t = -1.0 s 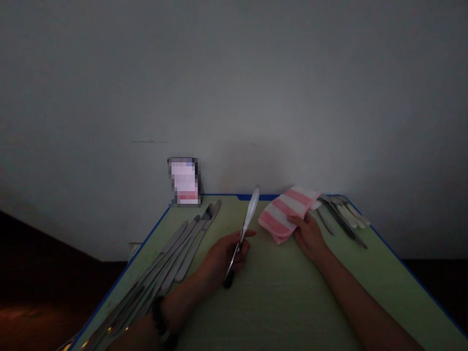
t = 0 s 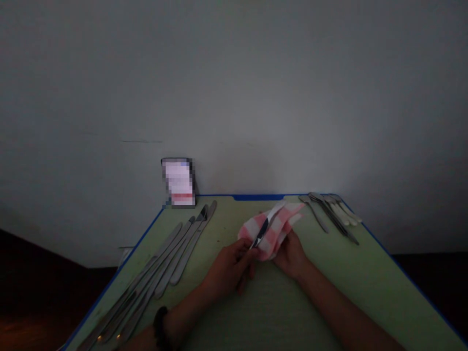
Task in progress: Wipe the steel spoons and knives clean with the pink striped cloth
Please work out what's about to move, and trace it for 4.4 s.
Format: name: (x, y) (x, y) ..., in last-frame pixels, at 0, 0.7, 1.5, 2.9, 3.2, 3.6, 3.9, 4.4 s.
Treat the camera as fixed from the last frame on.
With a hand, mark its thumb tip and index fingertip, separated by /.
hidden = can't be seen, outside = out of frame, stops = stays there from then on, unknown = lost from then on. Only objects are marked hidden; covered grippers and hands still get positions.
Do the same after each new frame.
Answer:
steel table knife: (257, 240) (255, 246) (255, 250) (264, 245) (264, 247) (270, 244) (261, 243) (254, 234)
pink and white striped cloth: (271, 229) (274, 226) (253, 228) (274, 219) (275, 226) (286, 214) (272, 208) (271, 215)
left hand: (257, 249)/(257, 254) (259, 250)/(260, 259) (260, 254)/(259, 259) (261, 258)/(265, 267) (263, 261)/(263, 268) (265, 261)/(265, 272) (262, 255)/(266, 254) (257, 249)/(259, 245)
right hand: (281, 219)/(268, 222) (280, 221)/(276, 205) (260, 232)/(263, 212) (275, 217)/(275, 221) (268, 217)/(271, 228) (284, 208)/(284, 213) (291, 203)/(277, 203) (279, 210)/(277, 207)

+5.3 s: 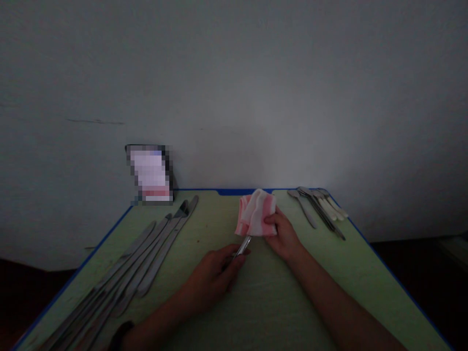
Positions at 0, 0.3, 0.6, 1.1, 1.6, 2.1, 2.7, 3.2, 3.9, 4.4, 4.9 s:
steel table knife: (245, 244) (250, 244) (255, 245) (268, 256) (256, 247) (256, 246) (258, 247) (258, 221) (257, 223) (247, 218) (244, 225)
pink and white striped cloth: (257, 214) (259, 216) (268, 214) (279, 215) (261, 228) (264, 217) (274, 211) (236, 232) (238, 231) (232, 228) (241, 197)
left hand: (246, 257)/(249, 256) (248, 262)/(250, 264) (247, 280)/(258, 258) (255, 330)/(271, 303) (251, 291)/(244, 282) (247, 274)/(241, 294) (248, 274)/(244, 290) (242, 254)/(235, 289) (243, 252)/(238, 275) (245, 250)/(243, 271) (245, 250)/(243, 271)
right hand: (265, 222)/(265, 207) (272, 204)/(263, 204) (279, 201)/(272, 204) (276, 211)/(280, 218) (263, 220)/(264, 226) (275, 206)/(268, 213) (284, 202)/(278, 208) (247, 226)/(240, 224) (253, 219)/(241, 227) (246, 214)/(235, 222) (251, 184)/(242, 193)

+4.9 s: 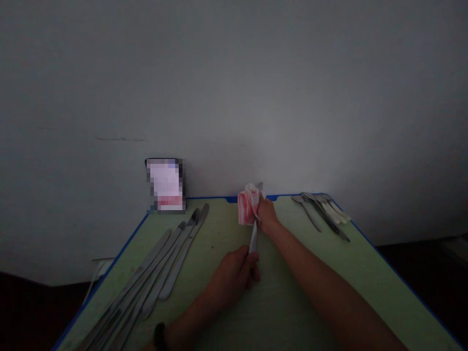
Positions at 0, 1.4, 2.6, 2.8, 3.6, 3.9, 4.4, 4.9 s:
steel table knife: (255, 229) (255, 234) (253, 219) (253, 219) (253, 220) stops
pink and white striped cloth: (249, 204) (249, 213) (244, 225) (244, 226) (245, 226) (244, 231) (244, 229) (245, 225)
left hand: (258, 253)/(258, 273) (258, 254)/(255, 272) (261, 259)/(257, 270) (261, 262)/(258, 268) (261, 261)/(258, 274) (258, 257)/(260, 279) stops
right hand: (258, 190)/(250, 199) (258, 199)/(251, 211) (254, 212)/(248, 222) (254, 212)/(248, 223) (249, 218)/(247, 221) (243, 229)/(246, 217) (242, 229)/(246, 218) (250, 217)/(246, 219)

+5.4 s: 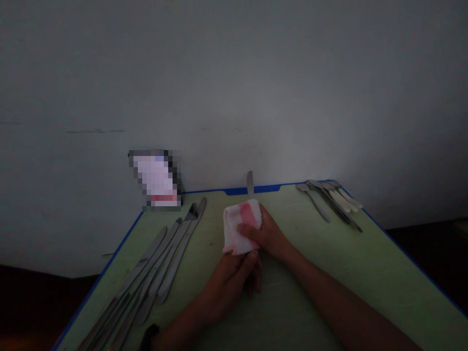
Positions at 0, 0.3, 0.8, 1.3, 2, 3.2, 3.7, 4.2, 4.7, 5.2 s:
steel table knife: (252, 218) (252, 219) (252, 219) (253, 220) (250, 223) (249, 223) (248, 226) (250, 223) (250, 221) (250, 228)
pink and white striped cloth: (242, 227) (243, 226) (243, 220) (243, 220) (243, 201) (244, 196) (241, 215) (242, 196) (243, 186) (244, 202)
left hand: (257, 253)/(261, 285) (257, 254)/(261, 285) (259, 255)/(259, 279) (260, 255)/(260, 278) (258, 249)/(257, 268) (258, 251)/(253, 257) stops
right hand: (240, 228)/(246, 211) (240, 226)/(246, 211) (245, 217)/(245, 214) (246, 216)/(245, 214) (248, 186)/(245, 197) (250, 182)/(247, 190) (247, 207)/(248, 212) (249, 182)/(246, 188) (248, 171)/(247, 173) (249, 189)/(248, 196)

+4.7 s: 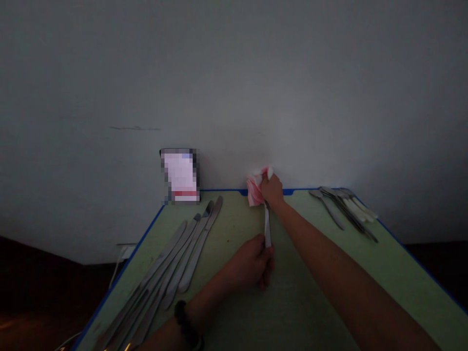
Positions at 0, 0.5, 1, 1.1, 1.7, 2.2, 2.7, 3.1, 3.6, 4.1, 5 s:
steel table knife: (267, 220) (267, 227) (265, 223) (266, 222) (268, 223) (267, 225) (268, 225) (267, 225) (266, 222) (265, 221) (271, 233)
pink and white striped cloth: (258, 187) (259, 203) (259, 216) (259, 215) (259, 210) (257, 210) (258, 202) (258, 193) (255, 193) (254, 192) (266, 216)
left hand: (274, 250)/(270, 258) (274, 251)/(272, 254) (273, 251)/(273, 248) (274, 251)/(274, 246) (273, 240)/(274, 247) (274, 241)/(273, 250) (274, 241)/(274, 249) (272, 242)/(274, 247) (272, 245)/(277, 248) (273, 248)/(277, 250) (281, 251)/(279, 259)
right hand: (265, 173)/(262, 175) (266, 190)/(263, 197) (264, 214)/(263, 210) (265, 213)/(262, 211) (269, 200)/(262, 208) (264, 202)/(261, 211) (265, 189)/(261, 203) (263, 181)/(260, 192) (260, 182)/(259, 193) (257, 182)/(256, 192) (275, 209)/(268, 214)

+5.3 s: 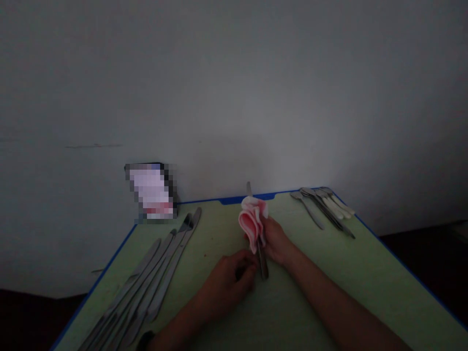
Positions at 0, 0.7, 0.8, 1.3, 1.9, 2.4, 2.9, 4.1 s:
steel table knife: (257, 235) (252, 246) (257, 248) (269, 258) (264, 252) (252, 222) stops
pink and white striped cloth: (252, 220) (256, 220) (265, 214) (280, 215) (265, 217) (246, 222) stops
left hand: (255, 269)/(260, 274) (248, 275)/(256, 261) (250, 287)/(259, 280) (258, 315)/(272, 307) (270, 311)/(275, 289) (251, 263)/(244, 258) (254, 269)/(253, 242) (254, 269)/(258, 247)
right hand: (256, 211)/(253, 218) (259, 212)/(258, 213) (267, 208)/(265, 212) (272, 209)/(277, 211) (261, 213)/(264, 219) (252, 217)/(247, 223) stops

